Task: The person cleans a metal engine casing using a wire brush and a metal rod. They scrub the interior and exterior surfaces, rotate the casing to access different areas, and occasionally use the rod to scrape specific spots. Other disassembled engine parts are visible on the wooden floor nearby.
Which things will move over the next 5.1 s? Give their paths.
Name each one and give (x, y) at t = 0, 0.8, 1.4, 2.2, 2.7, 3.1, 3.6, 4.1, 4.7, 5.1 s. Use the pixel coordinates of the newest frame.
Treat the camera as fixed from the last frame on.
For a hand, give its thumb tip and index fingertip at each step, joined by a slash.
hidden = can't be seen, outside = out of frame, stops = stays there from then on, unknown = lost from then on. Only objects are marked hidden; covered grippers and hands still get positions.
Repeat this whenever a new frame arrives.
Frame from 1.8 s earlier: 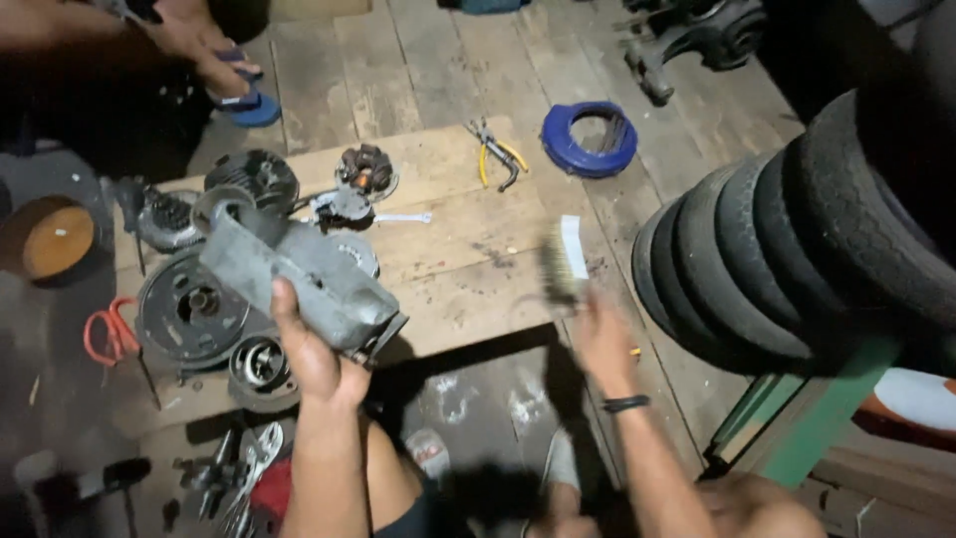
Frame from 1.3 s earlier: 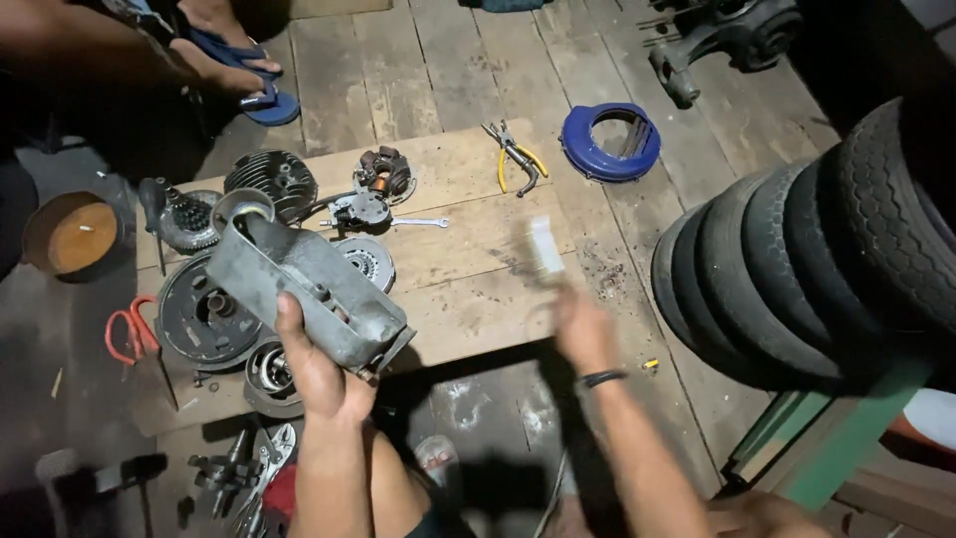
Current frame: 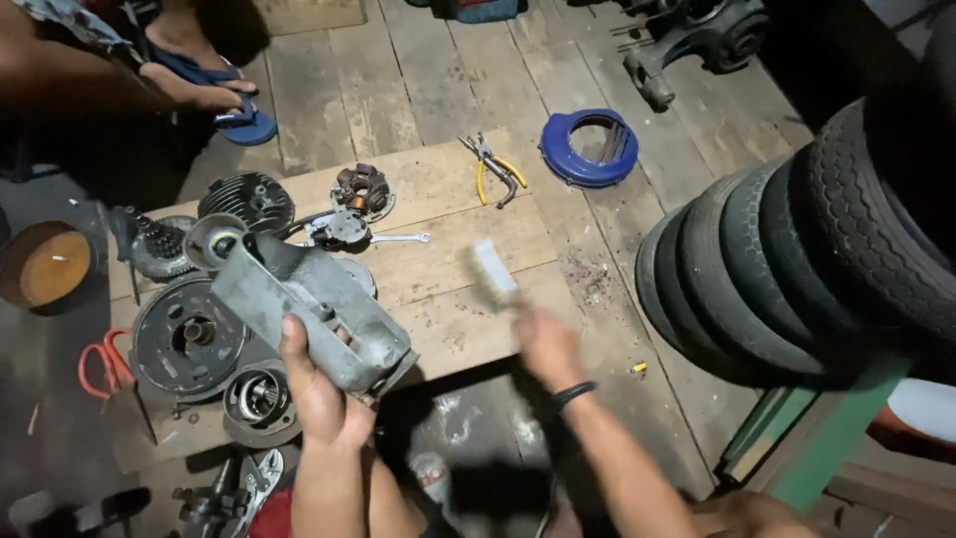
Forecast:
grey metal engine casing: (314, 314) (292, 324) (276, 331) (230, 349) (218, 347) (193, 336) (145, 361) (156, 360) (188, 363) (200, 364)
red-handled wire brush: (496, 279) (599, 288) (624, 309) (626, 267) (417, 329) stops
small silver gear selector housing: (339, 229) (339, 229) (339, 229) (339, 229) (339, 229) (339, 229) (317, 242) (263, 295) (280, 272) (280, 272)
stator plate with copper coils: (361, 191) (361, 191) (361, 191) (361, 191) (361, 191) (361, 191) (361, 191) (361, 191) (352, 198) (292, 164)
left hand: (286, 316)/(330, 301) (261, 339)/(296, 306) (239, 347)/(279, 305) (190, 370)/(239, 326) (174, 364)/(226, 329) (155, 365)/(203, 331) (94, 390)/(141, 355) (116, 383)/(165, 347) (153, 391)/(211, 363) (165, 388)/(204, 353)
right hand: (522, 325)/(521, 313) (621, 336)/(613, 309) (637, 360)/(644, 330) (631, 308)/(638, 287) (447, 351)/(454, 334) (348, 250)/(345, 214) (324, 236)/(306, 218) (267, 284)/(253, 271) (347, 215)/(333, 171) (286, 185)/(273, 133)

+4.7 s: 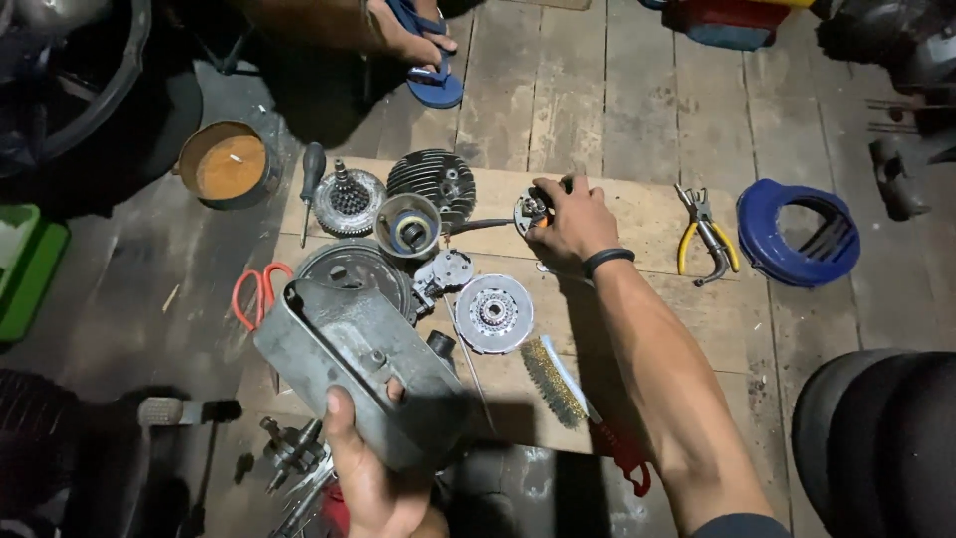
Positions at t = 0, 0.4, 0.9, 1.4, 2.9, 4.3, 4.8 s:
grey metal engine casing: (363, 374) (370, 374) (378, 373) (355, 392) (450, 343) (435, 345) (416, 357)
stator plate with copper coils: (538, 211) (505, 164) (485, 115) (411, 159) (429, 171) stops
yellow-handled pliers: (702, 232) (702, 232) (702, 232) (702, 232) (684, 230) (488, 225) (488, 225)
left hand: (330, 401)/(379, 376) (341, 401)/(370, 354) (346, 401)/(395, 369) (324, 422)/(366, 385) (430, 365)/(465, 345) (414, 368)/(469, 350) (398, 373)/(427, 331)
right hand: (536, 236)/(539, 181) (497, 190)/(508, 130) (464, 142)/(492, 77) (410, 187)/(400, 133) (695, 251)/(708, 241) (586, 290)/(589, 280) (578, 301)/(581, 292)

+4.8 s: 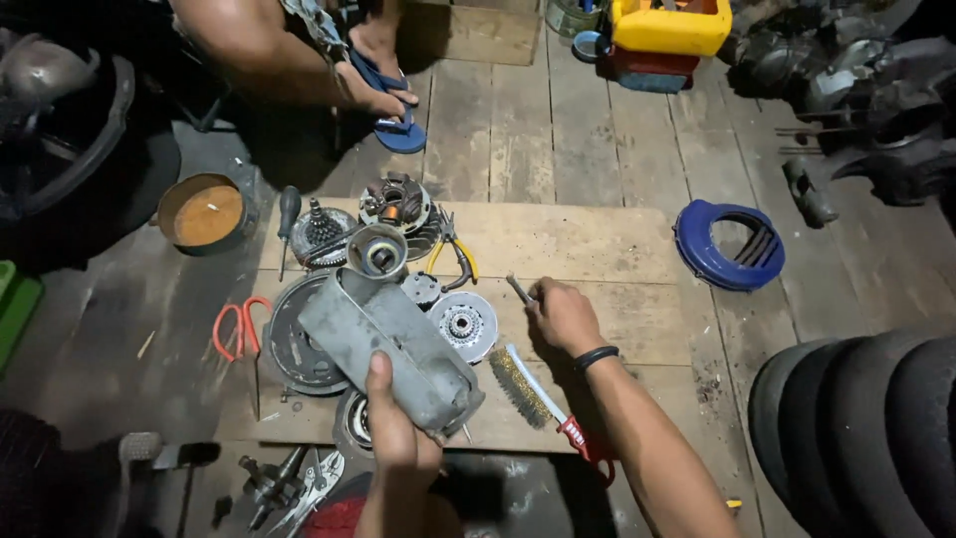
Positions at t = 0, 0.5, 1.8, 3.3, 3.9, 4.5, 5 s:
grey metal engine casing: (391, 353) (395, 350) (411, 354) (460, 351) (467, 350) (466, 341) (456, 350)
red-handled wire brush: (536, 396) (536, 396) (577, 266) (661, 282) (512, 242) (679, 250) (627, 236)
small silver wrench: (520, 291) (459, 276) stops
left hand: (375, 364)/(400, 332) (384, 365)/(404, 332) (402, 371)/(419, 335) (453, 361)/(467, 336) (460, 363)/(474, 338) (464, 359)/(476, 335) (451, 369)/(463, 344)
right hand: (537, 306)/(540, 298) (506, 325)/(513, 307) (590, 314)/(604, 289) (675, 323)/(682, 314) (531, 285)/(538, 259) (671, 294)/(693, 273) (645, 269)/(627, 276)

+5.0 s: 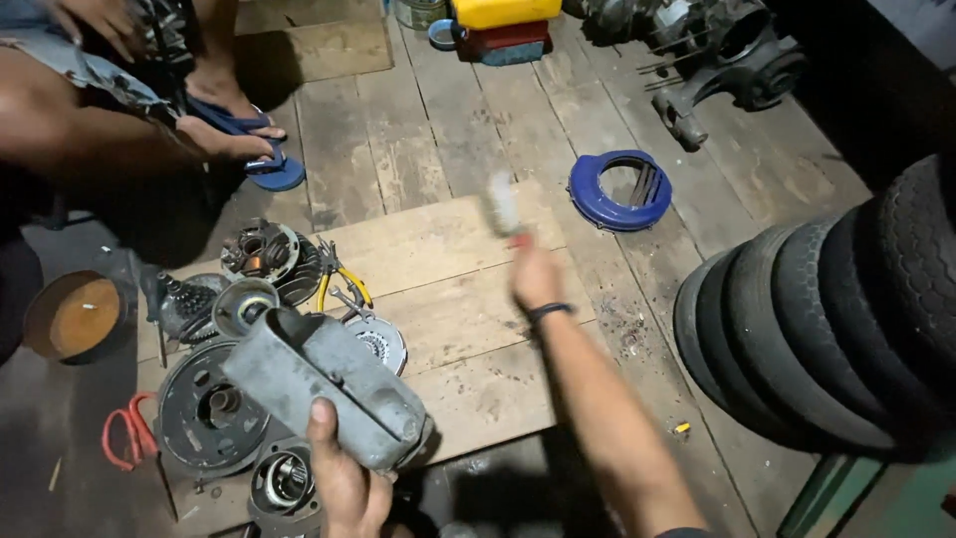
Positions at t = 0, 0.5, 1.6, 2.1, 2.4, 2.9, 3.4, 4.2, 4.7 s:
grey metal engine casing: (329, 387) (350, 390) (288, 516) (296, 528) (311, 488) (323, 479) (330, 482) outside outside
red-handled wire brush: (505, 212) (423, 265) (542, 312) (568, 309) (565, 290) (569, 304) (660, 265) (542, 279) (647, 279)
left hand: (317, 412)/(344, 377) (343, 412)/(367, 381) outside/(308, 473) outside/(311, 477) (291, 516)/(345, 452) (303, 507)/(353, 446) (333, 502)/(348, 447) outside/(225, 508) outside/(212, 530)
right hand: (525, 240)/(516, 251) (458, 303)/(455, 279) (602, 366)/(607, 335) (606, 347)/(618, 333) (605, 327)/(621, 318) (605, 343)/(624, 327) (628, 325)/(647, 333) (574, 325)/(583, 313) (666, 323)/(633, 337)

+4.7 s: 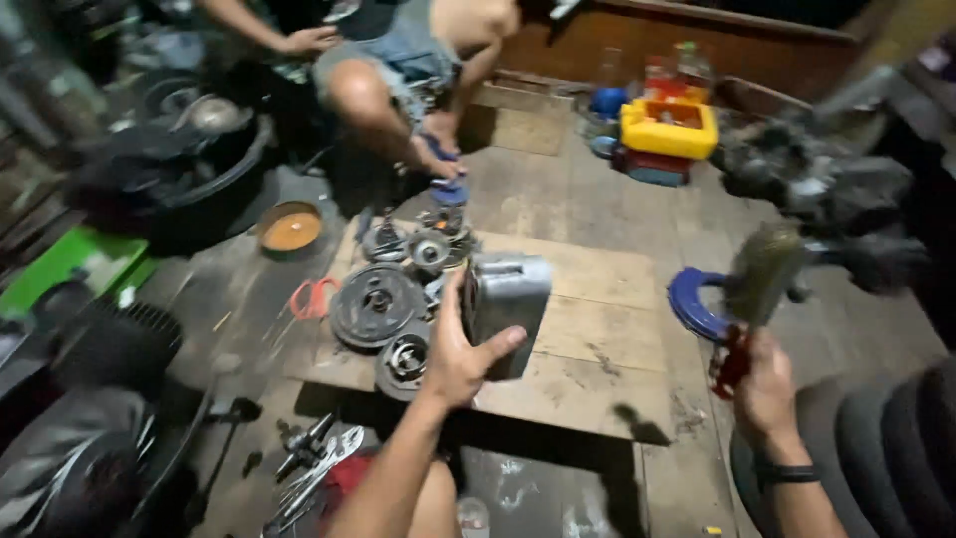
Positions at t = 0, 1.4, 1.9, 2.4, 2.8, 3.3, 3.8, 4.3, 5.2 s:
grey metal engine casing: (508, 311) (615, 337) (602, 347) (613, 363) (606, 356) (606, 361) (609, 350) (590, 326) (582, 346)
red-handled wire brush: (759, 291) (693, 344) (683, 376) (671, 379) (685, 391) (694, 381) (671, 370) (705, 361) (666, 374)
left hand: (517, 337)/(479, 264) (610, 381)/(600, 294) (599, 391)/(586, 308) (611, 406)/(596, 325) (606, 400)/(587, 318) (601, 403)/(588, 320) (598, 393)/(589, 308) (590, 367)/(570, 285) (577, 385)/(572, 309)
right hand: (763, 327)/(730, 335) (729, 381)/(720, 385) (721, 394)/(737, 422) (712, 397)/(726, 423) (721, 401)/(736, 429) (734, 401)/(745, 429) (715, 392)/(733, 423) (743, 397)/(750, 392) (712, 403)/(712, 385)

